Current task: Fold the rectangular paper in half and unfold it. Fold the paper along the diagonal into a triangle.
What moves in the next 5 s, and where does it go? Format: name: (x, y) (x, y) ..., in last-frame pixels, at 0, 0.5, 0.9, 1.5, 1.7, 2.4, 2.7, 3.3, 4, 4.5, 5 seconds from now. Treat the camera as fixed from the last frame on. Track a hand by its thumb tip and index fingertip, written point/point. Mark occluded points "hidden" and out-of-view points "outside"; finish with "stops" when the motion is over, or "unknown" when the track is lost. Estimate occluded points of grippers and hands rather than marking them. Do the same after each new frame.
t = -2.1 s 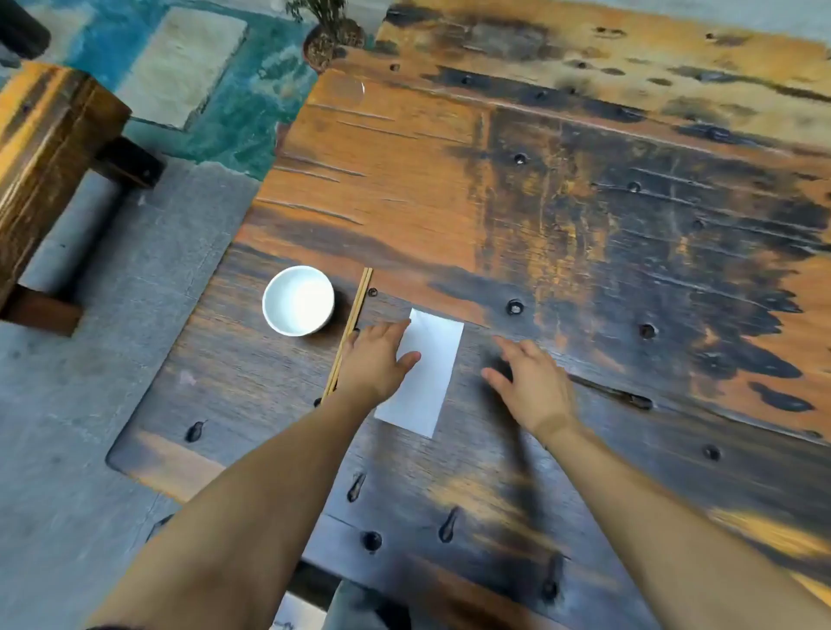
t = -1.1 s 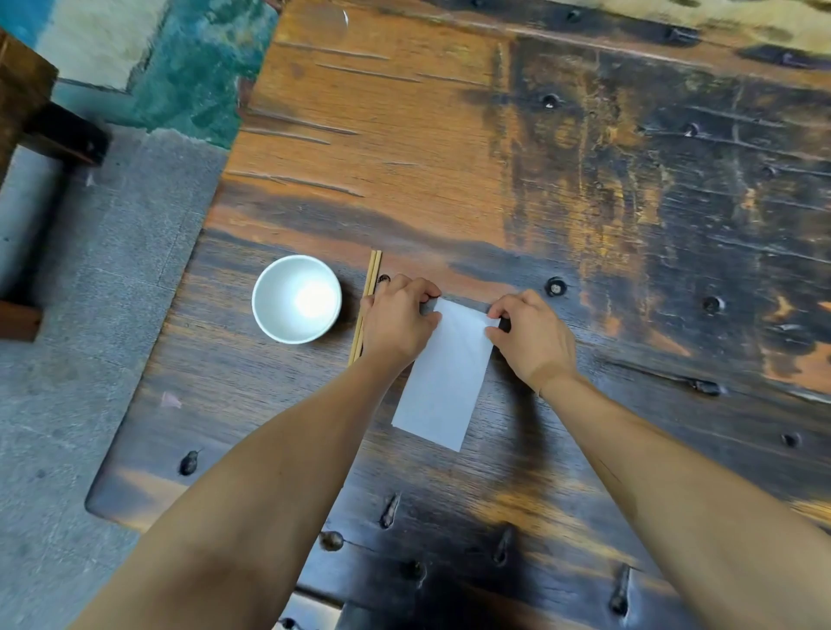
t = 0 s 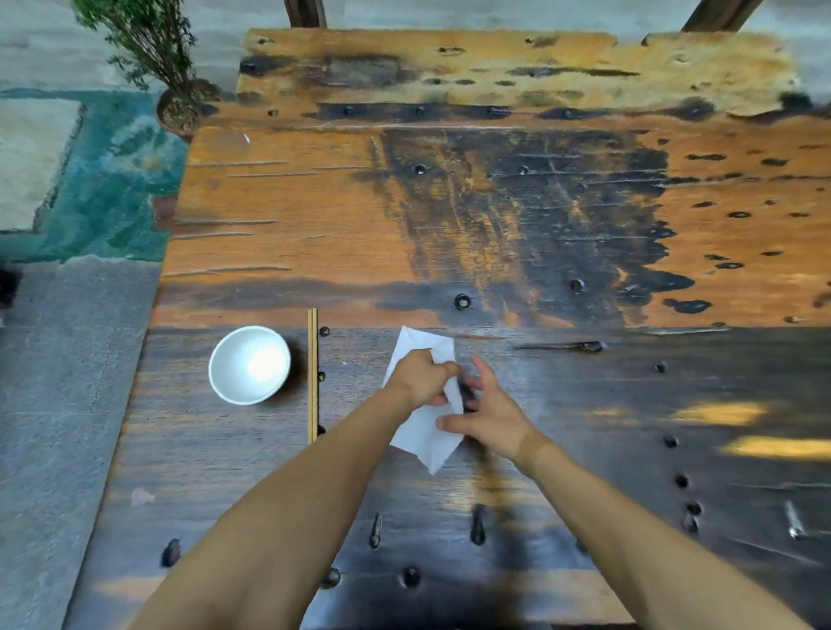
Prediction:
white paper sheet: (425, 409) (486, 402) (500, 399) (508, 404) (509, 403) (490, 401) (495, 396) (494, 401) (493, 393) (502, 411) (504, 418)
left hand: (456, 366)/(457, 374) (453, 373)/(455, 371) (443, 365)/(443, 335) (454, 373)/(439, 351) (450, 371)/(440, 356) (447, 359)/(442, 359) (462, 346)/(463, 346) (481, 393)/(467, 362) (432, 392)/(432, 387) (431, 415)/(451, 403) (427, 425)/(449, 407)
right hand: (438, 424)/(468, 356) (537, 396)/(521, 396) (544, 375)/(531, 376) (555, 361)/(549, 323) (552, 386)/(553, 346) (527, 430)/(527, 386) (513, 431)/(508, 389) (507, 363)/(515, 360) (561, 368)/(551, 366) (572, 389)/(565, 385) (569, 386)/(566, 382)

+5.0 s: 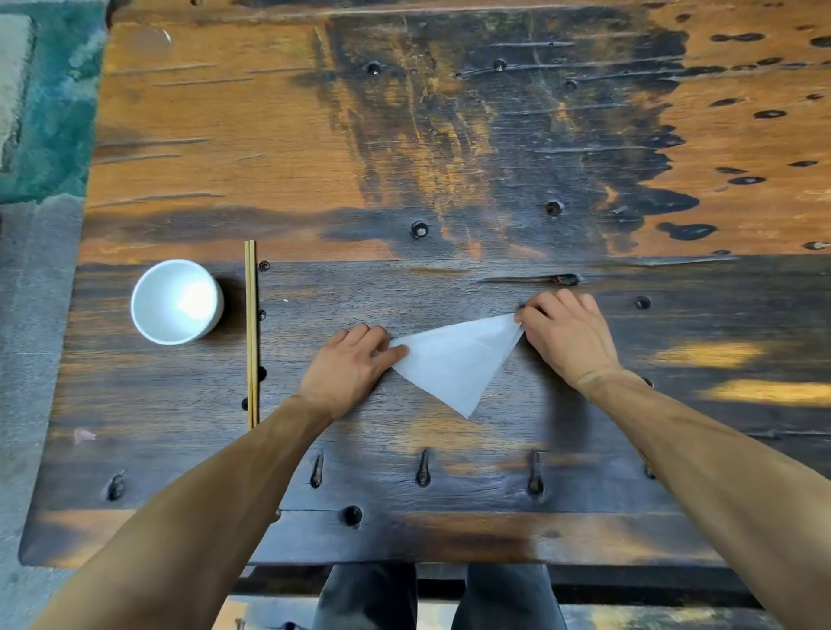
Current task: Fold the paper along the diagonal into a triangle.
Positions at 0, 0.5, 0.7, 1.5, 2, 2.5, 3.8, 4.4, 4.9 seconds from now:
white paper sheet: (460, 359) (459, 360) (459, 361) (461, 361) (458, 365) (454, 360) (441, 360) (461, 361) (454, 360)
left hand: (374, 366)/(397, 348) (373, 360)/(383, 350) (371, 360)/(382, 349) (382, 358)/(384, 351) (419, 372)/(423, 339) (439, 396)/(443, 348) (424, 379)/(408, 326) (426, 386)/(409, 335) (455, 387)/(439, 337)
right hand: (534, 324)/(529, 319) (533, 323)/(530, 321) (534, 328)/(530, 324) (536, 328)/(533, 323) (488, 353)/(479, 319) (461, 385)/(466, 335) (447, 375)/(461, 323) (514, 355)/(538, 309) (457, 374)/(461, 327)

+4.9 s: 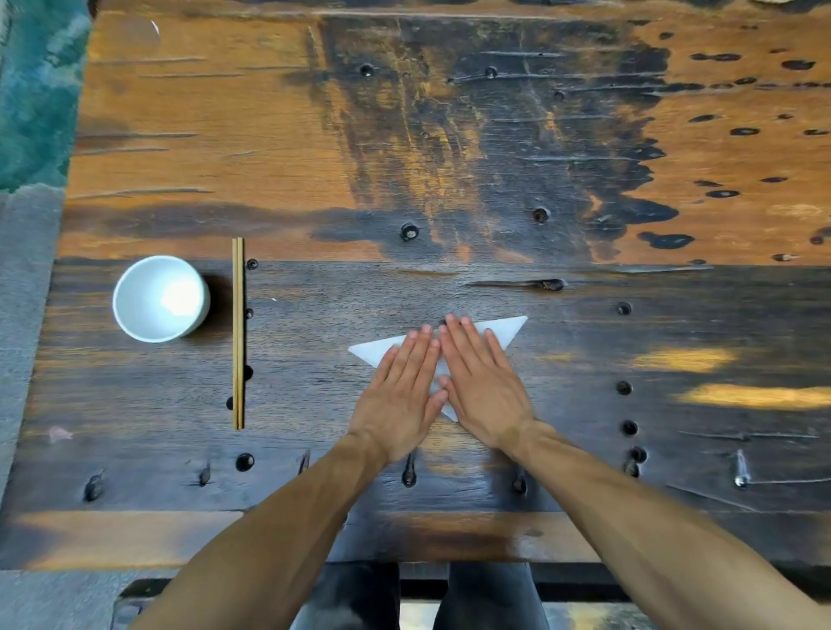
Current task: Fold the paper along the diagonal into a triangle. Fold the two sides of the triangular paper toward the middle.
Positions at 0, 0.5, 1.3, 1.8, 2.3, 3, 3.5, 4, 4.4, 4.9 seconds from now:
left hand: (443, 388)/(427, 339) (383, 376)/(358, 332) (391, 372)/(361, 333) (396, 358)/(384, 350) (382, 339)/(386, 323) (405, 333)/(409, 329) (419, 344)/(415, 323) (395, 356)/(404, 348) (384, 346)/(398, 341) (381, 351)/(394, 341)
right hand: (444, 375)/(449, 329) (501, 357)/(525, 313) (496, 358)/(518, 315) (470, 352)/(479, 324) (475, 352)/(484, 344) (450, 355)/(460, 355) (448, 351)/(447, 346) (455, 352)/(453, 346) (443, 338)/(443, 320) (465, 347)/(455, 345)

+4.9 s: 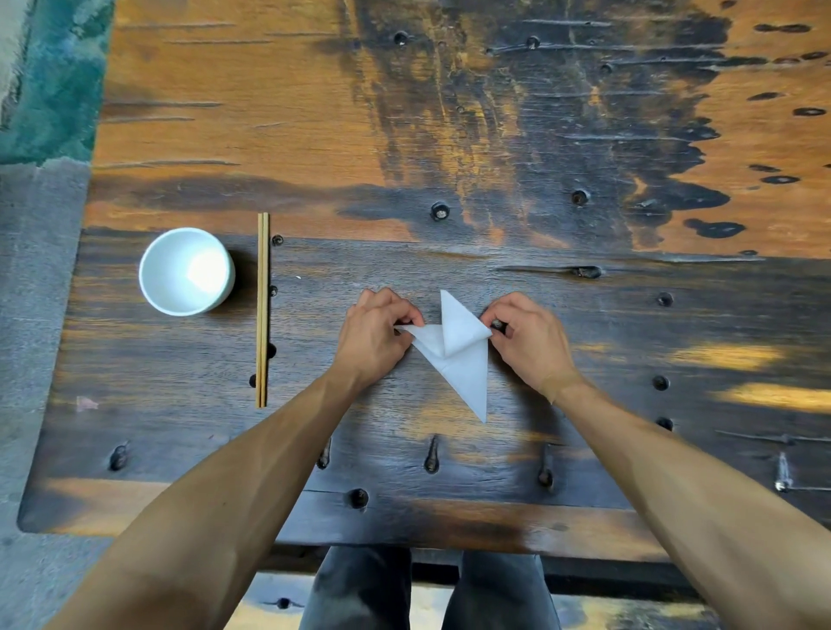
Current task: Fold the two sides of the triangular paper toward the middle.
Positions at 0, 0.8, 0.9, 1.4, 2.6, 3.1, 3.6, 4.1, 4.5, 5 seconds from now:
left hand: (406, 334)/(420, 324) (408, 342)/(415, 328) (408, 343)/(414, 328) (401, 339)/(403, 325) (451, 391)/(450, 345) (442, 373)/(430, 320) (409, 361)/(389, 312) (471, 377)/(451, 328) (439, 357)/(416, 311) (462, 369)/(453, 316)
right hand: (494, 334)/(483, 331) (503, 364)/(489, 362) (502, 367)/(489, 364) (483, 378)/(486, 344) (460, 379)/(471, 325) (455, 380)/(469, 327) (456, 378)/(471, 324) (467, 374)/(479, 326) (485, 363)/(500, 313) (474, 454)/(483, 400)

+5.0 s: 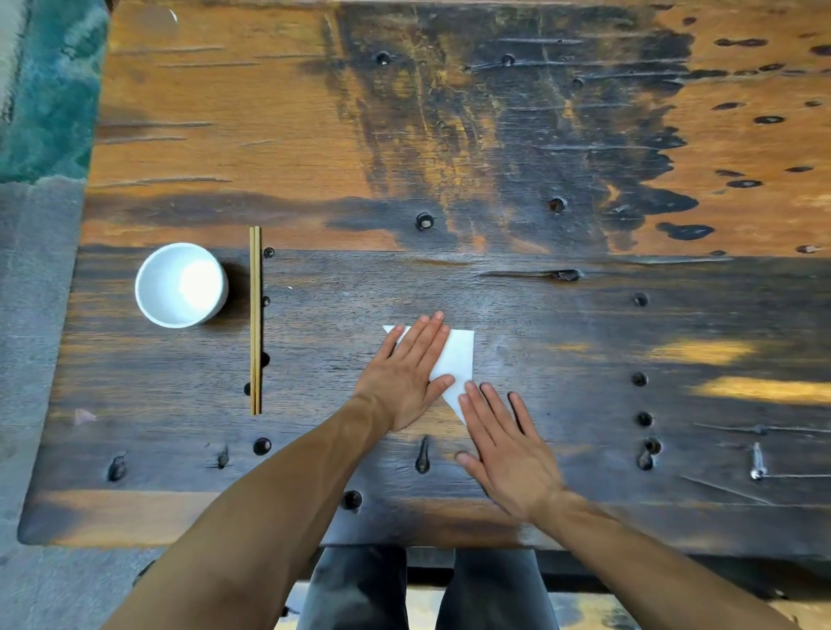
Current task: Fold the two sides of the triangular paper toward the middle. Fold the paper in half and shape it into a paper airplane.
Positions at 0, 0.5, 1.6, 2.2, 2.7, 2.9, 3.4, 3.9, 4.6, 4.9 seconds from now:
white paper sheet: (453, 359) (444, 360) (443, 358) (438, 356) (444, 359) (444, 360) (445, 366) (439, 315) (447, 393) (451, 398)
left hand: (449, 372)/(440, 321) (434, 374)/(425, 325) (396, 352)/(369, 311) (417, 362)/(399, 316) (418, 371)/(406, 327) (425, 350)/(414, 309) (416, 342)/(418, 336) (424, 319)/(431, 305) (423, 430)/(437, 419) (429, 440)/(443, 426)
right hand: (463, 453)/(471, 401) (452, 403)/(459, 352) (455, 368)/(467, 319) (450, 372)/(459, 324) (458, 388)/(466, 336) (459, 361)/(458, 327) (460, 341)/(450, 323) (470, 304)/(462, 295) (482, 404)/(481, 395) (484, 413)/(485, 404)

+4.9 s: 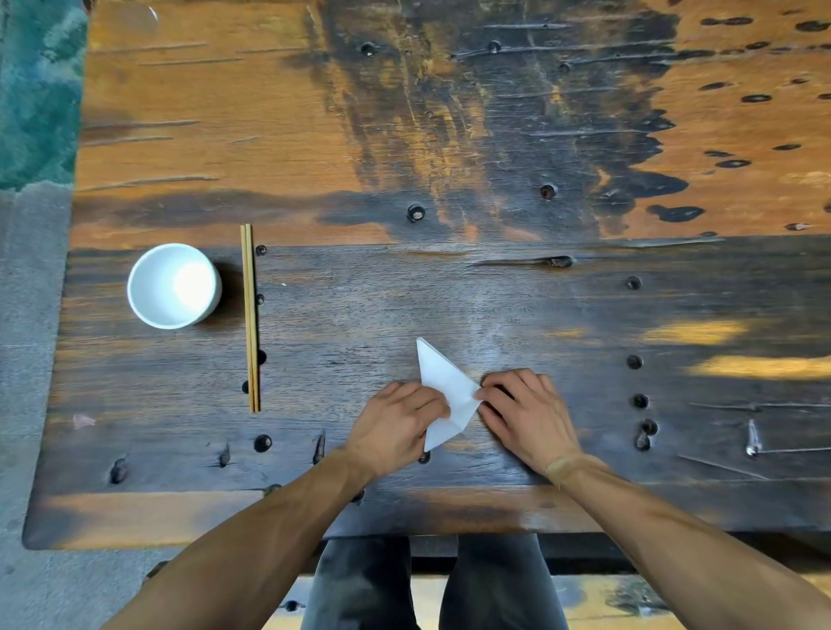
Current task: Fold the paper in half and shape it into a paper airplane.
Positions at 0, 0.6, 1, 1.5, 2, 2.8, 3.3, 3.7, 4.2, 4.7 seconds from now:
white paper sheet: (449, 388) (445, 379) (445, 377) (444, 374) (446, 374) (441, 366) (445, 380) (449, 380) (445, 371) (445, 370)
left hand: (429, 430)/(442, 416) (436, 376)/(420, 375) (436, 367)/(422, 362) (438, 359)/(420, 339) (437, 395)/(441, 360) (448, 436)/(451, 382) (423, 428)/(424, 375) (428, 382)/(423, 334) (449, 446)/(452, 393) (442, 443)/(445, 393)
right hand: (482, 401)/(483, 393) (483, 389)/(490, 393) (482, 387)/(497, 391) (463, 418)/(464, 370) (458, 438)/(464, 383) (477, 446)/(471, 393) (486, 446)/(477, 398) stops

